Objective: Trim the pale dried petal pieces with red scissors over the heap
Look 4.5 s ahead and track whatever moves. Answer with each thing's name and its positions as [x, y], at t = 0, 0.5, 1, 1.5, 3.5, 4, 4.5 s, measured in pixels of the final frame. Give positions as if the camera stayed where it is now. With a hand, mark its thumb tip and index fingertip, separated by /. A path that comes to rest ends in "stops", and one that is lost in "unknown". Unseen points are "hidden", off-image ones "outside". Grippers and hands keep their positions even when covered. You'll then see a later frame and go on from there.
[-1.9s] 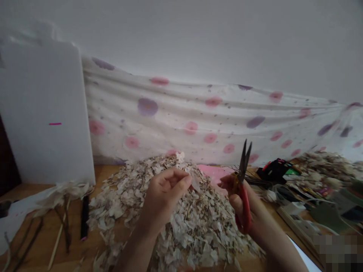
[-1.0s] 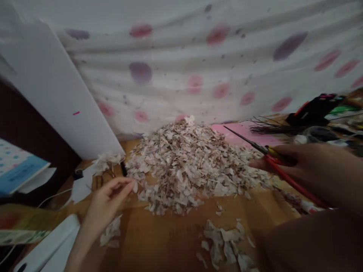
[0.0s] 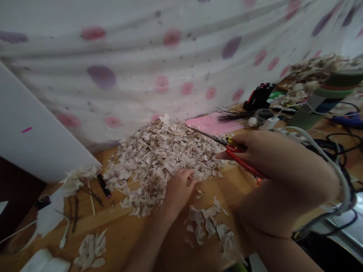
red-handled scissors: [228, 146] [229, 141] [197, 126] [201, 114] [230, 132] [223, 131] [222, 134]
pale dried petal piece: [191, 178] [190, 171] [179, 138] [176, 136] hidden hidden hidden
left hand: [195, 181]/[199, 175] [190, 168]/[189, 170] [180, 139]/[172, 138] [171, 134]/[170, 138] unknown
right hand: [217, 152]/[241, 160] [225, 148]/[246, 156] [176, 139]/[188, 132] [174, 132]/[194, 128] [221, 137]/[240, 144] [217, 137]/[230, 142] [218, 139]/[229, 143]

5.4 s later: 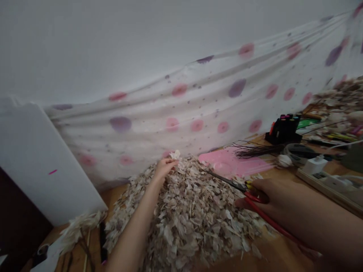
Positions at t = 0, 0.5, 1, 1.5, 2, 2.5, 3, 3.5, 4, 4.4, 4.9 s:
red-handled scissors: [247, 193] [246, 193] [240, 194] [207, 178] [205, 175] [201, 177] [198, 179] [179, 200] [180, 200] [181, 198] [177, 199]
pale dried petal piece: hidden hidden [172, 170] [178, 182] [176, 185] [173, 188] [173, 185] [142, 179] [129, 185] [135, 183] [137, 182]
left hand: [178, 161]/[177, 160] [175, 164]/[175, 163] [177, 169]/[177, 173] [182, 182]/[193, 192] [171, 183]/[177, 188] [169, 181]/[174, 186] [169, 181]/[172, 180] [136, 180]/[138, 184] [126, 183]/[128, 193] [130, 178]/[135, 187] [131, 176]/[137, 185]
right hand: [233, 194]/[264, 211] [231, 196]/[264, 212] [228, 201]/[254, 214] [177, 187]/[193, 184] [173, 186]/[197, 192] [173, 185]/[196, 193] [172, 185]/[194, 192] [165, 220]/[173, 198] [166, 225]/[181, 204] [163, 217]/[184, 203] [159, 226]/[185, 211]

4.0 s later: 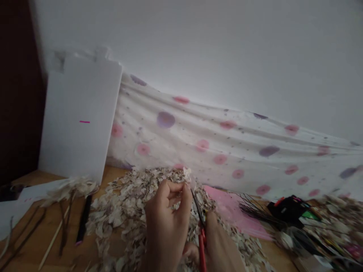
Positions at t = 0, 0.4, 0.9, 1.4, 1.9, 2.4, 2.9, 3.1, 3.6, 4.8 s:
red-handled scissors: [201, 225] [208, 225] [213, 226] [216, 226] [218, 227] [217, 225] [215, 228] [215, 229] [215, 231] hidden
pale dried petal piece: [189, 189] [194, 190] [199, 192] [199, 192] [198, 194] [198, 199] [191, 201] [190, 203] [189, 209] [213, 213]
left hand: [187, 186]/[186, 196] [193, 184]/[190, 193] [198, 184]/[194, 193] [199, 183]/[195, 189] [196, 183]/[195, 185] [198, 190]/[199, 192] [194, 190]/[195, 195] [194, 192]/[195, 200] [195, 199]/[196, 208] [212, 199]/[215, 205]
right hand: [181, 243]/[199, 230] [189, 235]/[202, 231] [206, 247]/[207, 240] [213, 253]/[212, 246] [202, 243]/[216, 242] [209, 249]/[215, 235] [202, 251]/[210, 238] [203, 249]/[213, 244] [212, 258]/[217, 241] unknown

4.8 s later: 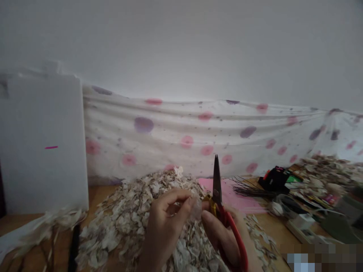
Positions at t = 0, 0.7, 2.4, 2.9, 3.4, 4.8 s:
red-handled scissors: hidden [219, 204] hidden [200, 220] [203, 222] [208, 227]
pale dried petal piece: [196, 209] [199, 211] [183, 188] [186, 188] [185, 188] [175, 196]
left hand: [193, 196]/[197, 200] [191, 203]/[201, 198] [178, 187]/[176, 190] [182, 187]/[179, 190] [183, 187]/[179, 190] [174, 194]/[172, 191]

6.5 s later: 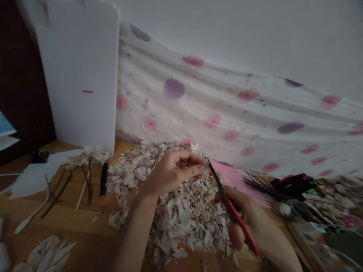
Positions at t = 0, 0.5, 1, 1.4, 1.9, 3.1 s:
red-handled scissors: [228, 200] [230, 196] [256, 183] [260, 186] [265, 191] [256, 187]
pale dried petal piece: [205, 169] [206, 173] [221, 173] [229, 178] [235, 184] [228, 178]
left hand: [207, 168]/[206, 167] [208, 174]/[207, 173] [224, 167]/[223, 170] [233, 174]/[230, 177] [241, 179]/[235, 180] [232, 170]/[230, 169]
right hand: [223, 222]/[218, 208] [218, 203]/[233, 213] [226, 183]/[218, 178] [225, 181]/[224, 191] [229, 185]/[229, 194] [227, 182]/[224, 192]

